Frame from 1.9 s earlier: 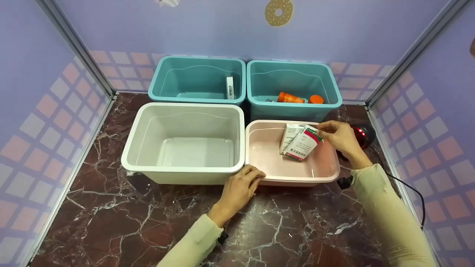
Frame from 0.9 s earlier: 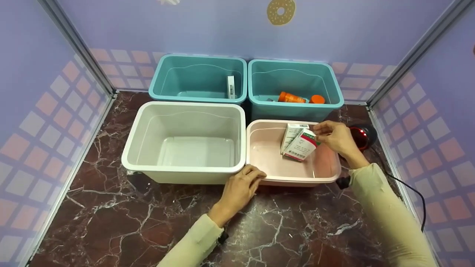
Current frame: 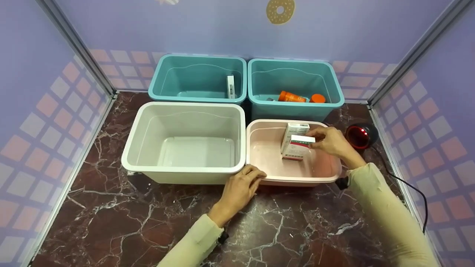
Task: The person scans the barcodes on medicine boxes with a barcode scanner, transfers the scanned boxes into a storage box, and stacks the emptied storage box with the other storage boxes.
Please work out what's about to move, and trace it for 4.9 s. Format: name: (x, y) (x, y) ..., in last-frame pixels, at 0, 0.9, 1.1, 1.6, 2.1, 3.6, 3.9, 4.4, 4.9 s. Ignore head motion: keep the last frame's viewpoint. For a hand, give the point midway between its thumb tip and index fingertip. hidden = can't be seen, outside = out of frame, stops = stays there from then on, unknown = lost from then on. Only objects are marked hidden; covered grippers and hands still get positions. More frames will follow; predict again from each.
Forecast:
white medicine box with red and green stripes: (298, 148) (301, 147) (304, 145) (313, 140) (328, 135) (368, 136) (369, 141) (368, 147) (361, 151)
right hand: (306, 139) (310, 137) (313, 135) (322, 131) (339, 126) (380, 128) (382, 133) (379, 138) (374, 140)

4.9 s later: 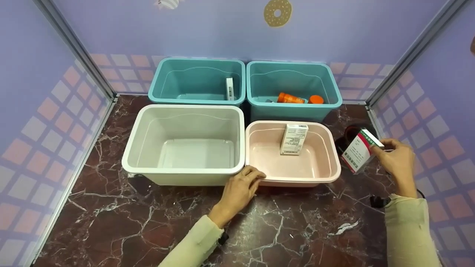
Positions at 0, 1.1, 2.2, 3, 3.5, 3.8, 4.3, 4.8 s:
white medicine box with red and green stripes: (360, 151) (358, 154) (356, 151) (354, 147) (353, 142) (351, 139) (348, 136) (347, 134)
right hand: (372, 140) (367, 144) (368, 143) (364, 140) (363, 136) (361, 133) (357, 130) (355, 130)

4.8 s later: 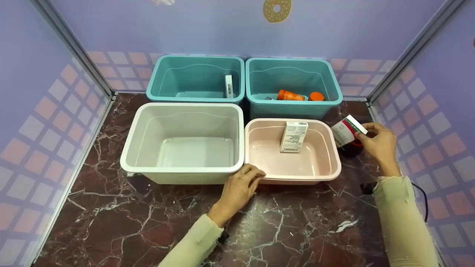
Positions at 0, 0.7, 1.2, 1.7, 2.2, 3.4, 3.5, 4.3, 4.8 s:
white medicine box with red and green stripes: (347, 131) (347, 131) (346, 130) (346, 131) (345, 131) (349, 129) (350, 129) (354, 116) (347, 109)
right hand: (356, 127) (355, 126) (353, 124) (353, 126) (351, 127) (357, 125) (359, 123) (368, 114) (361, 107)

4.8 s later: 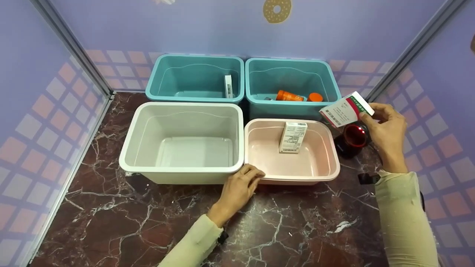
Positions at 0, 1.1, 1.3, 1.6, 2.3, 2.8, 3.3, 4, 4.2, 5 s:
white medicine box with red and green stripes: (346, 110) (310, 97) (302, 95) (293, 92) (270, 85) (257, 80) (247, 79) (236, 82) (234, 83) (228, 91)
right hand: (360, 108) (324, 94) (316, 91) (307, 89) (283, 82) (270, 78) (260, 77) (248, 80) (245, 80) (236, 86)

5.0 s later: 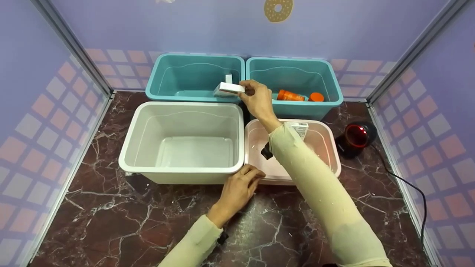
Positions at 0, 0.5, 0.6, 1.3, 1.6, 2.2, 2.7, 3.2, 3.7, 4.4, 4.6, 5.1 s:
white medicine box with black print: (299, 131) (299, 131) (299, 131) (299, 131) (299, 131) (299, 131) (299, 131) (299, 131) (299, 131) (299, 131) (299, 131) (292, 138)
right hand: (236, 86) (236, 89) (237, 90) (244, 95) (245, 98) (251, 103) (257, 110) (267, 119) (282, 128) (299, 131) (302, 129) (303, 128)

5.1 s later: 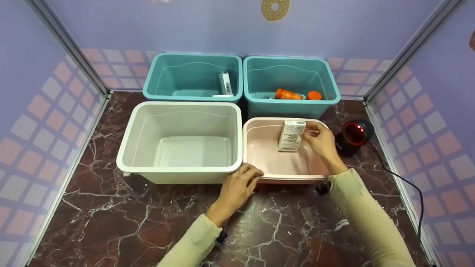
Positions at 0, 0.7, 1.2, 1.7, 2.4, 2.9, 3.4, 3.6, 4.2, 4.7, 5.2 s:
white medicine box with black print: (292, 136) (290, 139) (289, 143) (290, 143) (296, 141) (304, 138) (318, 135) (325, 134) (343, 131) (357, 135) (361, 140)
right hand: (301, 127) (299, 128) (296, 135) (295, 136) (300, 131) (308, 127) (321, 120) (328, 117) (348, 114) (363, 120) (367, 126)

